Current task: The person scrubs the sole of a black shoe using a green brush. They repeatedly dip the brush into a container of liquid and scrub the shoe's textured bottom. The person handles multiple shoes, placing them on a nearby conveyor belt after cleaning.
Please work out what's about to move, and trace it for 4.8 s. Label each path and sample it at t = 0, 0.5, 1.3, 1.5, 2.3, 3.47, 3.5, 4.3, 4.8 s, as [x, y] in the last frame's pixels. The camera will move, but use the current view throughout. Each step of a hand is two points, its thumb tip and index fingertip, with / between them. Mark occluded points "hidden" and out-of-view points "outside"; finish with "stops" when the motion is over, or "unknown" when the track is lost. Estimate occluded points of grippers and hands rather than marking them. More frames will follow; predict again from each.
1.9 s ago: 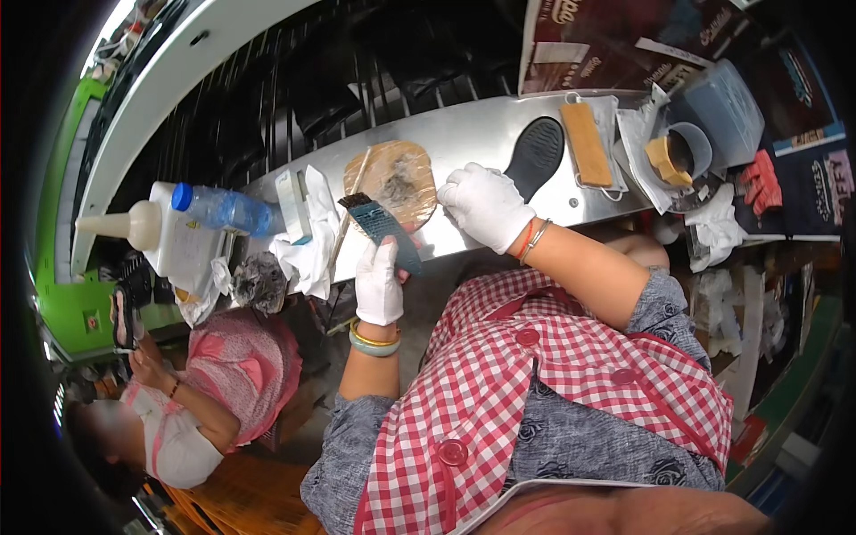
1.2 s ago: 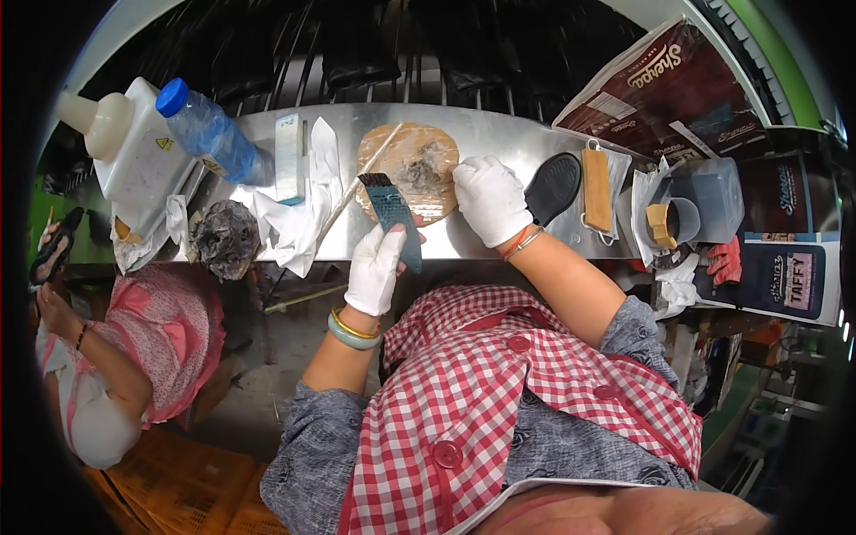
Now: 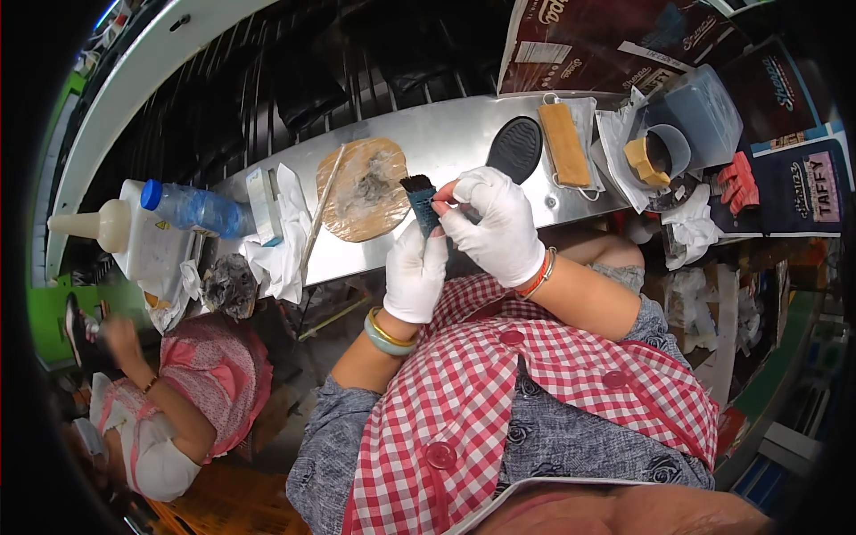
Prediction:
green brush: [424, 207] [446, 208] [449, 213] [443, 217] stops
left hand: [443, 229]/[447, 213] [457, 234]/[454, 214] [472, 239]/[474, 219] [459, 234]/[469, 225] [457, 240]/[463, 218] [451, 236]/[462, 240] [450, 235]/[459, 238] [454, 244]/[459, 220] [459, 245]/[463, 231]
right hand: [444, 207]/[447, 196] [459, 210]/[464, 200] [473, 218]/[483, 207] [472, 211]/[477, 203] [468, 213]/[461, 211] [477, 217]/[478, 211] [479, 217]/[478, 210] [469, 211]/[469, 207] [469, 223]/[476, 218]

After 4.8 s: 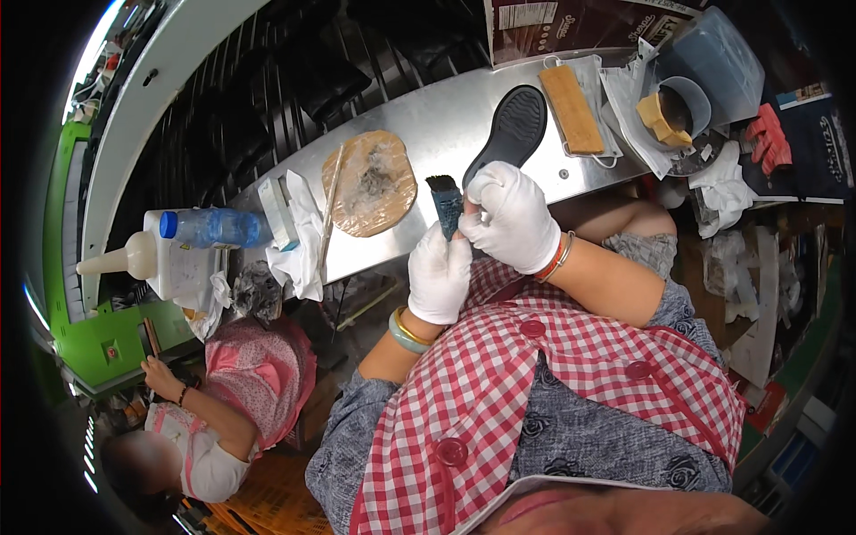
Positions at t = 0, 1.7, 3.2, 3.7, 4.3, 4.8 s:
green brush: [447, 207] [406, 212] [425, 209] [427, 214] [369, 217] [375, 212]
left hand: [465, 232]/[469, 216] [424, 230]/[432, 224] [442, 230]/[443, 229] [442, 236]/[445, 228] [382, 226]/[390, 215] [388, 225]/[396, 219]
right hand: [472, 208]/[477, 203] [427, 200]/[429, 194] [439, 209]/[440, 204] [443, 224]/[443, 212] [426, 165]/[427, 159] [428, 160]/[431, 158]

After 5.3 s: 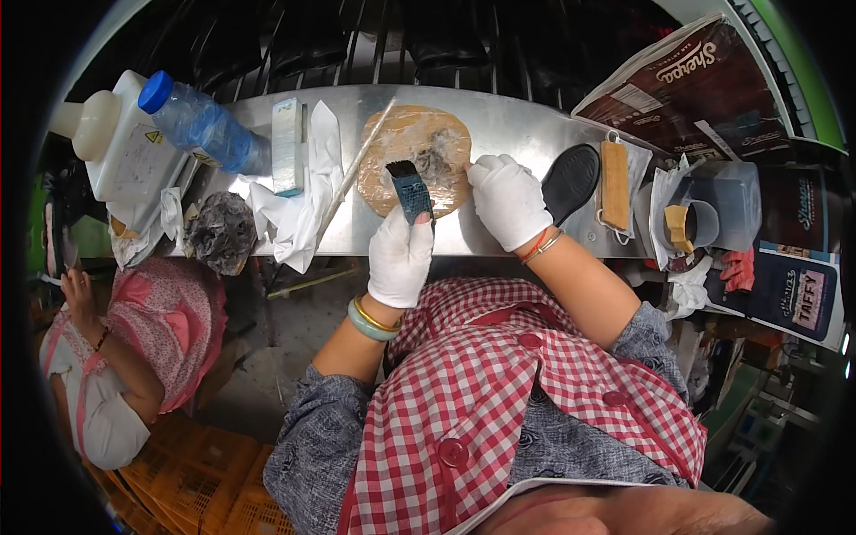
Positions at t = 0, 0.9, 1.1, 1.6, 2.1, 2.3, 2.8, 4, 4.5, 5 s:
green brush: [412, 195] [530, 231] [592, 213] [722, 241] [716, 241] [704, 237] [704, 238] [637, 242] [610, 264] [609, 277]
black shoe sole: [566, 186] [566, 186] [578, 179] [547, 177] [599, 196] [615, 191] [586, 208] [576, 202] [568, 193] [576, 218]
left hand: [424, 214]/[428, 207] [534, 248]/[560, 237] [552, 237]/[550, 207] [528, 219]/[512, 178] [582, 210]/[594, 180] [607, 218]/[614, 194] [581, 217]/[583, 198] [544, 183]/[573, 194] [518, 171]/[575, 180] [539, 174]/[581, 205]
right hand: [480, 178]/[475, 175] [559, 257]/[517, 251] [600, 258]/[582, 238] [721, 264]/[723, 262] [729, 245]/[725, 238] [719, 237]/[713, 231] [719, 237]/[712, 232] [657, 232]/[646, 230] [626, 260]/[624, 254] [630, 266]/[618, 263]

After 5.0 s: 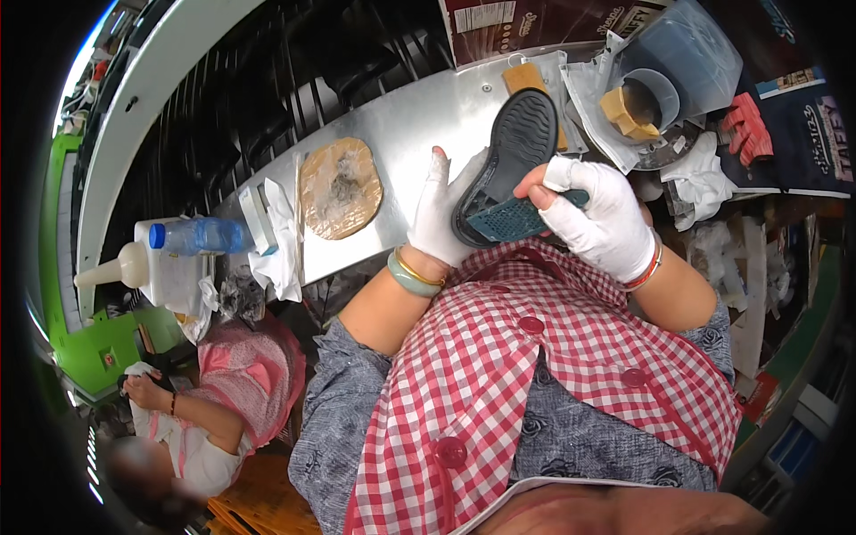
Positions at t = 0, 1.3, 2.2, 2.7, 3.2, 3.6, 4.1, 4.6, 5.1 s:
green brush: [515, 218] [544, 228] [676, 121] [582, 140] [584, 127] [599, 90] [571, 177] [524, 213] [438, 211]
black shoe sole: [508, 163] [505, 236] [477, 153] [515, 111] [523, 124] [527, 132] [522, 132] [506, 168] [454, 206]
left hand: [430, 146]/[508, 148] [463, 147]/[515, 212] [432, 174]/[474, 163] [465, 137]/[524, 127] [484, 163]/[532, 142] [489, 179]/[536, 157] [467, 164]/[530, 157] [436, 171]/[496, 172] [402, 171]/[442, 188]
right hand: [535, 195]/[527, 197] [566, 190]/[556, 197] [704, 110]/[690, 111] [629, 117]/[601, 117] [622, 116]/[601, 114] [636, 80]/[613, 79] [603, 149]/[581, 155] [541, 182]/[526, 190] [447, 180]/[443, 190]

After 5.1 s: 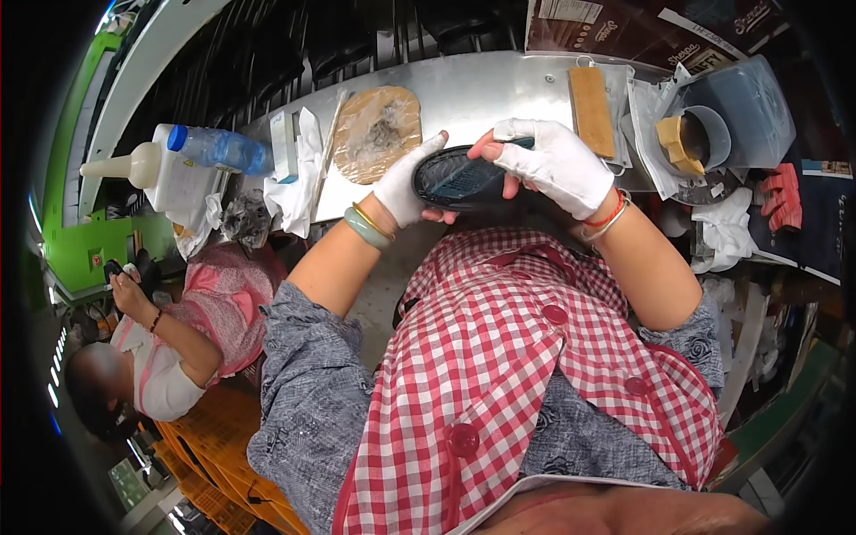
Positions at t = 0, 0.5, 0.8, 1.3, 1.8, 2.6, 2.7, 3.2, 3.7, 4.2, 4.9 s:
green brush: [468, 175] [491, 167] [526, 171] [520, 147] [729, 176] [713, 174] [702, 166] [700, 132] [632, 98] [636, 90] [651, 76]
black shoe sole: [481, 179] [479, 169] [479, 171] [520, 119] [725, 15] hidden hidden hidden hidden hidden hidden
black shoe sole: hidden hidden hidden hidden hidden hidden hidden outside [513, 103] [511, 96] [516, 90]
left hand: [439, 134]/[473, 160] [440, 119]/[468, 157] [440, 118]/[467, 159] [455, 98]/[502, 118] outside/[635, 15] unknown
right hand: [485, 148]/[478, 158] [502, 141]/[494, 146] [541, 148]/[535, 153] [548, 174]/[540, 154] [729, 226]/[740, 198] [722, 225]/[727, 195] [718, 218]/[719, 187] [714, 195]/[728, 170] [655, 137]/[655, 112] [673, 120]/[670, 93] [686, 99]/[674, 81]

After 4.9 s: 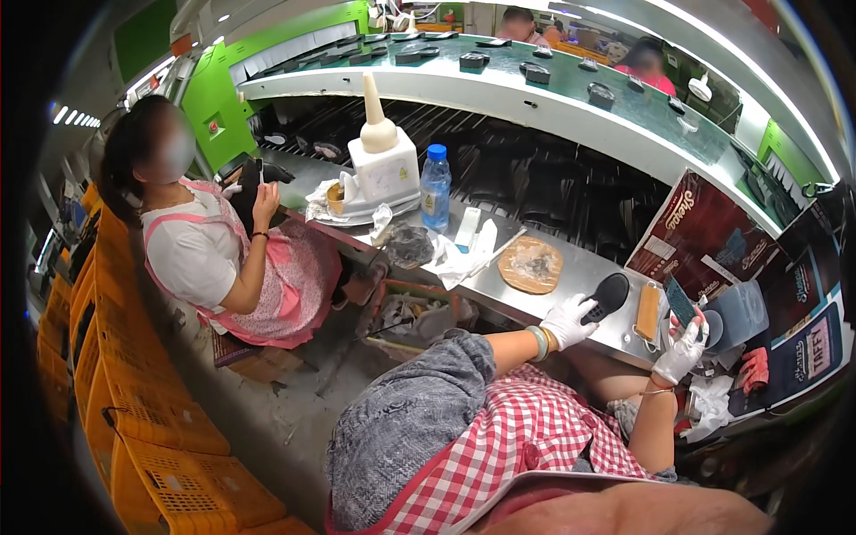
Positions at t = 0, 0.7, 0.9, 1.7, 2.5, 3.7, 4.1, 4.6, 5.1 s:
green brush: [682, 306] [707, 323] [717, 338] [709, 363] [658, 343] [634, 355] [628, 348] [626, 362] [716, 360]
black shoe sole: [605, 298] [600, 315] [597, 322] [629, 331] [624, 331] [619, 353] [600, 379] [595, 384] [606, 289]
left hand: [593, 326]/[593, 301] [598, 324]/[605, 322] [589, 311]/[604, 325] [620, 315]/[626, 325] [607, 305]/[625, 333] [607, 312]/[626, 347] [618, 325]/[625, 358] [613, 320]/[606, 374] [592, 279]/[610, 283]
right hand: [696, 320]/[693, 311] [727, 334]/[722, 327] [739, 346]/[732, 343] [724, 362]/[718, 359] [680, 342]/[669, 341] [652, 344]/[640, 351] [641, 332]/[628, 341] [643, 348]/[631, 357] [734, 359]/[726, 356]

